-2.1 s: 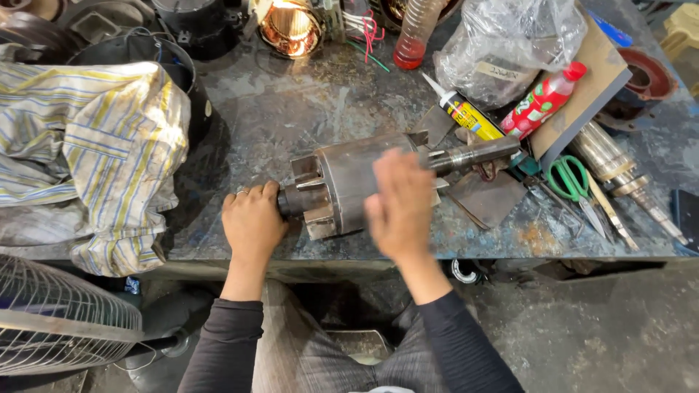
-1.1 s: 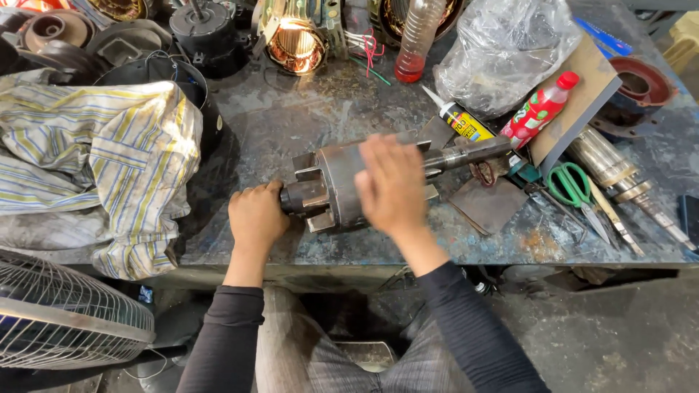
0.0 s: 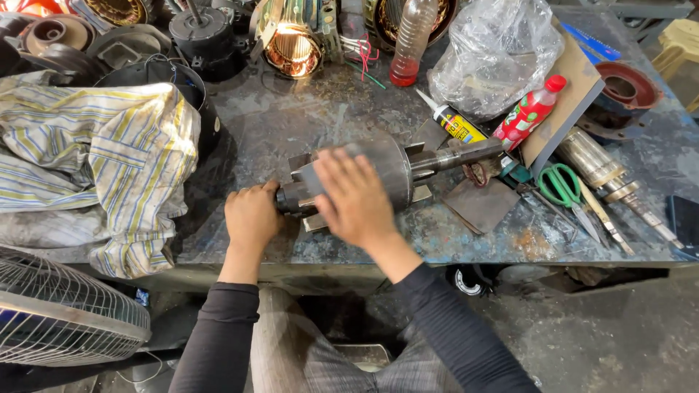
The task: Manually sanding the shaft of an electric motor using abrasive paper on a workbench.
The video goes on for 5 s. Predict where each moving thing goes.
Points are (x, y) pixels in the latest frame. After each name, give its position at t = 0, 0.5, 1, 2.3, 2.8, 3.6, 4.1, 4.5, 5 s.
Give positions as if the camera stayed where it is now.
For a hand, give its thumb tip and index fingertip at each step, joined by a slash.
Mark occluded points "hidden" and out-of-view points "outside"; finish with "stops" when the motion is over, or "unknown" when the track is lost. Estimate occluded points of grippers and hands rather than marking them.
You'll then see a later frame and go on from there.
gray piece of sandpaper: (331, 177) (314, 179) (322, 176) (392, 152) (363, 157) (367, 157) (392, 143) (390, 150) (370, 158)
right hand: (319, 192)/(318, 159) (302, 196)/(304, 161) (306, 197)/(311, 162) (367, 162)/(373, 137) (339, 171)/(347, 144) (336, 167)/(350, 142) (359, 150)/(372, 131) (362, 160)/(371, 136) (345, 169)/(354, 141)

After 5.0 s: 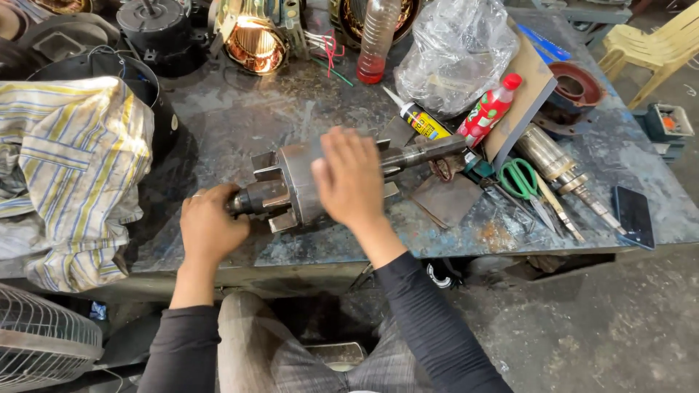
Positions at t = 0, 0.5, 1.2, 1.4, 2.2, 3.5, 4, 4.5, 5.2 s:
steel motor rotor with shaft: (328, 180) (326, 172) (318, 178) (319, 182) (324, 183) (319, 197) stops
gray piece of sandpaper: (336, 156) (328, 178) (311, 173) (346, 179) (351, 184) (294, 198) (306, 197) (347, 193) (312, 203)
left hand: (241, 217)/(238, 194) (351, 163)/(318, 133) (339, 163)/(323, 131) (377, 174)/(357, 136) (373, 199)/(364, 151) (324, 183)/(311, 149) (339, 189)/(327, 151) (369, 202)/(361, 160) (342, 190)/(327, 154)
right hand: (311, 168)/(320, 139) (403, 123)/(395, 114) (452, 164)/(451, 183) (443, 172)/(449, 189) (448, 171)/(453, 197) (454, 180)/(455, 207) (451, 184)/(453, 206) (451, 188)/(453, 209) (452, 190)/(453, 207)

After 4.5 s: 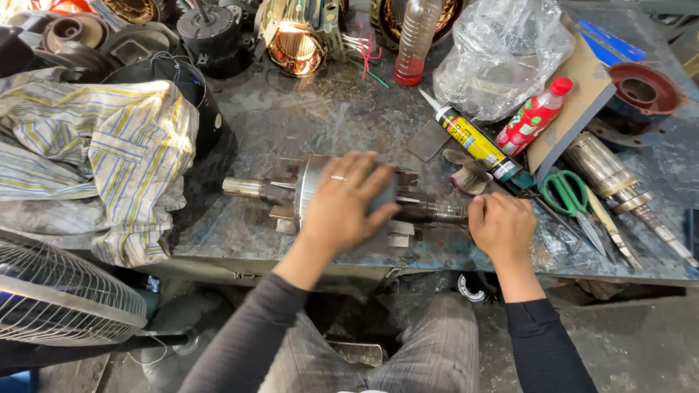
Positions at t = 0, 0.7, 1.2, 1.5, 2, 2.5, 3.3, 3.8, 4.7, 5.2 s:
gray piece of sandpaper: (368, 196) (333, 204) (395, 215) (328, 205) (313, 206) (335, 199) (317, 199) (325, 195) (361, 191) (339, 192)
left hand: (390, 207)/(385, 165) (364, 194)/(352, 157) (422, 202)/(414, 165) (354, 184)/(340, 156) (333, 182)/(322, 151) (361, 213)/(357, 163) (337, 191)/(325, 150) (349, 186)/(336, 147) (381, 182)/(369, 152) (373, 173)/(358, 152)

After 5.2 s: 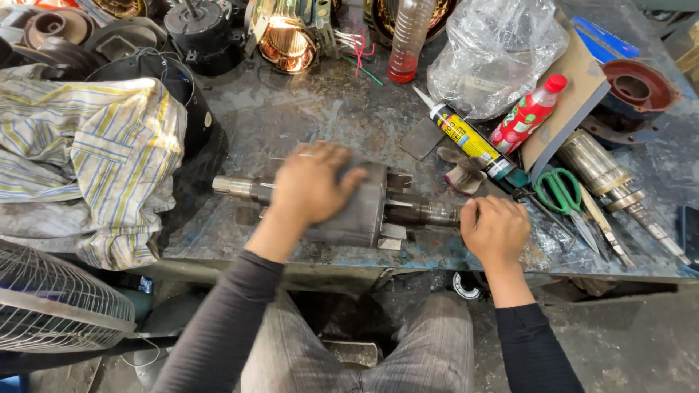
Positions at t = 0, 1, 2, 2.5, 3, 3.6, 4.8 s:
gray piece of sandpaper: (330, 193) (313, 199) (316, 197) (331, 204) (392, 202) (383, 202) (317, 190)
left hand: (363, 175)/(349, 152) (340, 170)/(324, 152) (340, 186)/(318, 149) (365, 214)/(352, 159) (416, 218)/(402, 164) (412, 198)/(388, 166) (337, 164)/(317, 159)

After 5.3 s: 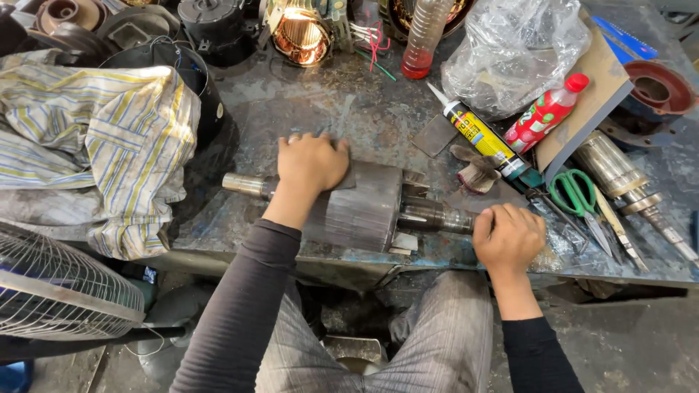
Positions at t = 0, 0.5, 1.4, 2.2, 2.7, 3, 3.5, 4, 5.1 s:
steel motor rotor with shaft: (349, 204) (349, 204) (348, 204) (346, 204) (347, 204) (351, 203) (354, 202) (356, 194) (359, 173)
gray piece of sandpaper: (331, 171) (331, 166) (337, 165) (386, 170) (378, 167) (326, 163) (352, 169) (356, 166) (401, 169)
left hand: (352, 146)/(333, 145) (355, 138)/(336, 123) (365, 138)/(344, 119) (417, 144)/(397, 122) (415, 143)/(391, 119) (354, 137)/(333, 111) (384, 142)/(367, 107) (394, 155)/(378, 108) (444, 182)/(444, 130)
right hand: (491, 208)/(489, 223) (491, 208)/(489, 225) (491, 210)/(489, 228) (491, 212)/(488, 226) (491, 211)/(488, 227) (492, 211)/(489, 226) (491, 203)/(489, 218) (490, 202)/(491, 209) (484, 176)/(492, 208)

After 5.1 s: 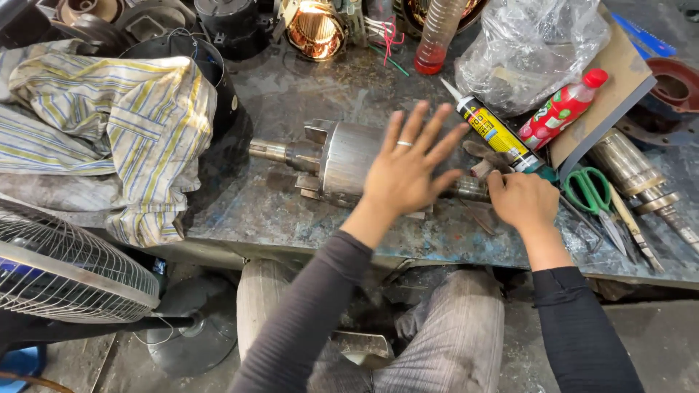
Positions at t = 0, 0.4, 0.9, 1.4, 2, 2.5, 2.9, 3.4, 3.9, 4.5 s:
steel motor rotor with shaft: (371, 167) (369, 162) (372, 159) (371, 158) (372, 156) (372, 156) (376, 153) (378, 149) (378, 149) (373, 153)
gray piece of sandpaper: (415, 162) (350, 142) (350, 124) (384, 130) (411, 151) (399, 144) (344, 139) (424, 144) (386, 130) (376, 117)
left hand: (458, 175)/(460, 123) (394, 140)/(374, 90) (388, 124)/(369, 74) (418, 144)/(409, 91) (454, 170)/(457, 117) (444, 156)/(438, 102) (389, 154)/(388, 108) (482, 168)/(487, 114) (438, 147)/(424, 87) (432, 120)/(413, 63)
right hand: (497, 172)/(504, 204) (495, 165)/(500, 193) (492, 158)/(506, 192) (492, 160)/(509, 194) (489, 161)/(501, 180) (491, 160)/(503, 173) (496, 157)/(505, 175) (495, 151)/(509, 166) (493, 149)/(509, 157) (492, 148)/(507, 173)

